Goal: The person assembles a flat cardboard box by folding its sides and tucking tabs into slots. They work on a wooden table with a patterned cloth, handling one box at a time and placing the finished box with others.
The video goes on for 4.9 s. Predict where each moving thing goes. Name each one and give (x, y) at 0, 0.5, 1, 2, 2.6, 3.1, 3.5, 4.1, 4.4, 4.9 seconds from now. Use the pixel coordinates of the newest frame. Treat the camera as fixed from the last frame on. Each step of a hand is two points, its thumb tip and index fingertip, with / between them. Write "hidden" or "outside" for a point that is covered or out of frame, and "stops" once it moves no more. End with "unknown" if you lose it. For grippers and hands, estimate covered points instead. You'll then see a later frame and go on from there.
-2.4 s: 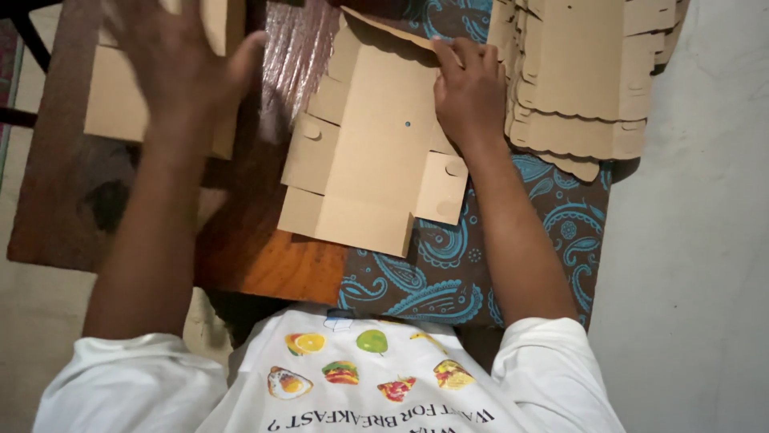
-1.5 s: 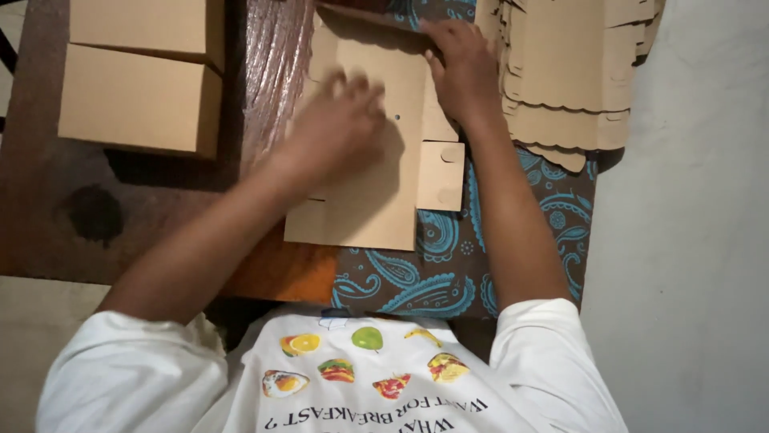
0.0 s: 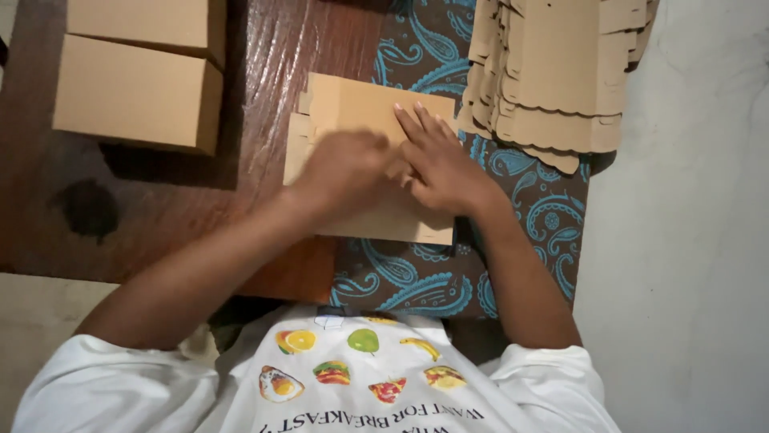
flat die-cut cardboard box blank: (375, 156) (380, 165) (374, 163) (385, 139) (387, 157) (384, 156) (386, 159) (382, 100) (395, 113) (394, 201)
left hand: (393, 178)/(390, 160) (382, 157)/(384, 94) (368, 140)/(359, 90) (398, 228)/(382, 217) (390, 138)/(392, 93) (386, 140)/(374, 97) (358, 114)/(352, 78) (378, 175)/(364, 184) (386, 219)/(386, 179) (350, 196)/(360, 187)
right hand: (404, 177)/(413, 166) (383, 137)/(389, 93) (399, 202)/(397, 110) (432, 190)/(417, 182) (414, 166)/(412, 146) (406, 128)/(415, 98) (401, 224)/(401, 129) (438, 135)/(421, 117) (460, 160)/(436, 148) (428, 228)/(406, 217)

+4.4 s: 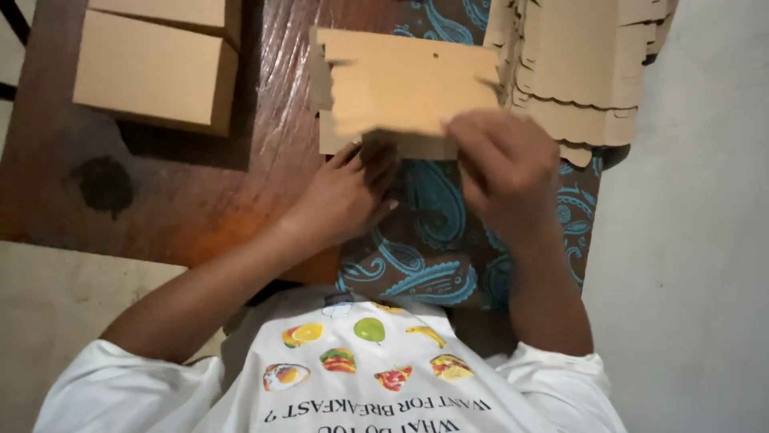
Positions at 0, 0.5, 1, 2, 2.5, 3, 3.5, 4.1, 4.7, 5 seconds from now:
flat die-cut cardboard box blank: (406, 91) (402, 183) (385, 195) (384, 191) (381, 185) (453, 132) (424, 68) (435, 93) (413, 55) (404, 51)
left hand: (395, 201)/(395, 161) (358, 179)/(369, 170) (309, 191)/(306, 188) (371, 147)/(361, 80) (381, 278)/(426, 254) (405, 122)/(415, 117) (432, 102)/(430, 77) (463, 144)/(450, 107) (470, 137)/(455, 135) (463, 104)/(454, 115)
right hand: (472, 138)/(447, 124) (437, 207)/(415, 195) (399, 168)/(393, 126) (429, 151)/(444, 105) (432, 148)/(436, 112) (513, 125)/(475, 90) (472, 124)/(469, 105) (477, 113)/(465, 106) (481, 118)/(505, 76) (475, 121)/(475, 112)

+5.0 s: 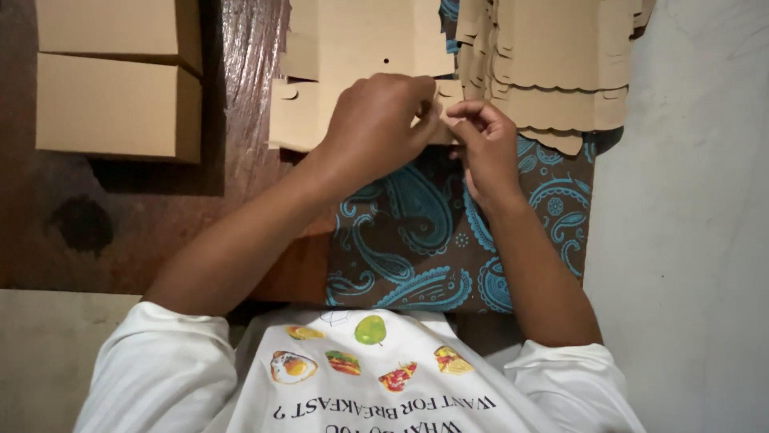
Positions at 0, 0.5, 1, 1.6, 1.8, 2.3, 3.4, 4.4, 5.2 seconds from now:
flat die-cut cardboard box blank: (367, 58) (366, 64) (364, 70) (361, 74) (365, 70) (371, 122) (375, 140) (375, 145) (375, 147)
left hand: (431, 108)/(423, 120) (438, 182)/(462, 146) (438, 182)/(440, 158) (423, 128)/(419, 134) (424, 131)/(427, 125) (404, 161)/(426, 147) (428, 24)/(421, 44) (416, 53)/(421, 19) (423, 48)/(425, 37)
right hand: (452, 122)/(450, 112) (446, 124)/(453, 109) (449, 124)/(452, 113) (433, 132)/(437, 120) (438, 132)/(444, 116) (453, 180)/(437, 166) (434, 31)/(437, 35) (438, 38)/(436, 32) (442, 56)/(434, 26)

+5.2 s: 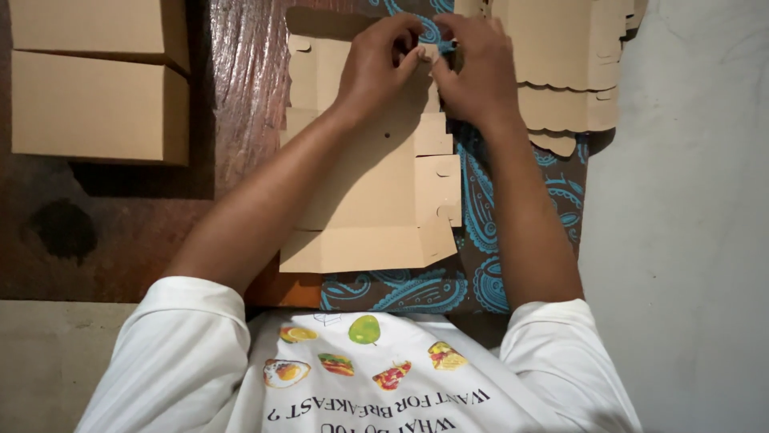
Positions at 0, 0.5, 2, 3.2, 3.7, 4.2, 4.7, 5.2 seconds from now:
left hand: (419, 47)/(422, 36) (422, 47)/(426, 34) (423, 48)/(421, 45) (425, 48)/(420, 56) (426, 53)/(412, 59) (419, 50)/(422, 41) (421, 54)/(426, 44) (419, 56)/(428, 42)
right hand: (438, 55)/(431, 25) (428, 63)/(436, 45) (431, 48)/(444, 29) (432, 47)/(444, 27) (427, 43)/(446, 30) (441, 42)/(436, 32) (433, 42)/(435, 35) (435, 41)/(440, 40)

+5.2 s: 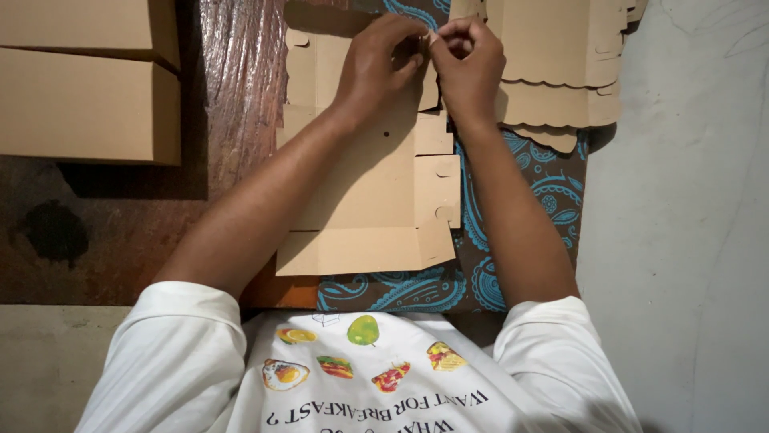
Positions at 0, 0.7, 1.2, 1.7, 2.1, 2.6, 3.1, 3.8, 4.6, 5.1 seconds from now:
left hand: (417, 52)/(427, 37) (414, 47)/(422, 29) (425, 49)/(420, 36) (420, 50)/(424, 31) (395, 12)/(388, 23) (309, 31)/(325, 23) (319, 22)/(308, 21) (342, 38)/(343, 32) (320, 25)/(325, 33) (335, 29)/(330, 35)
right hand: (433, 36)/(439, 35) (439, 40)/(433, 33) (430, 39)/(423, 34) (435, 42)/(435, 26) (437, 43)/(430, 17) (443, 39)/(433, 21) (415, 55)/(400, 28) (362, 64)/(330, 6) (350, 32)/(342, 26) (339, 40)/(336, 21)

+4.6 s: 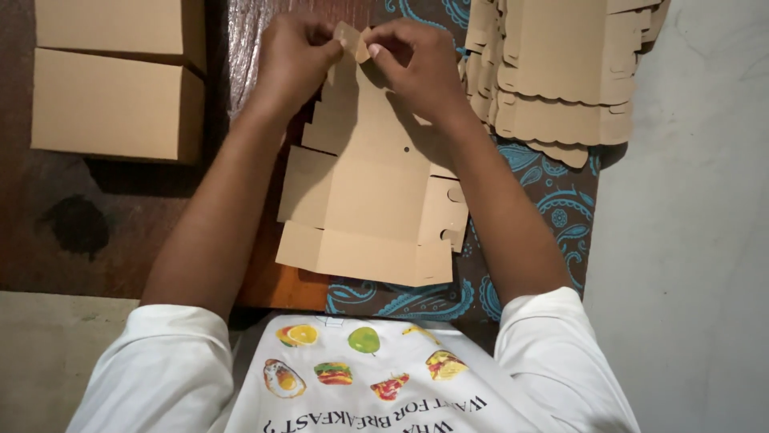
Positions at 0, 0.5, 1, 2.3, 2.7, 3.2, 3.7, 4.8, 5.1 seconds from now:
flat die-cut cardboard box blank: (380, 156) (380, 162) (377, 159) (377, 159) (377, 159) (376, 157) (376, 149) (387, 118) (387, 118)
left hand: (343, 39)/(347, 46) (357, 43)/(352, 49) (358, 42)/(352, 45) (359, 43)/(363, 37) (361, 46)/(367, 35) (359, 37)/(361, 37) (352, 35)/(359, 33) (379, 23)/(371, 29) (451, 157)/(431, 160)
right hand: (371, 46)/(365, 41) (361, 54)/(359, 36) (363, 53)/(360, 25) (369, 48)/(367, 35) (369, 48)/(372, 33) (366, 49)/(360, 24) (363, 68)/(358, 10) (481, 93)/(475, 76) (498, 116)/(488, 95)

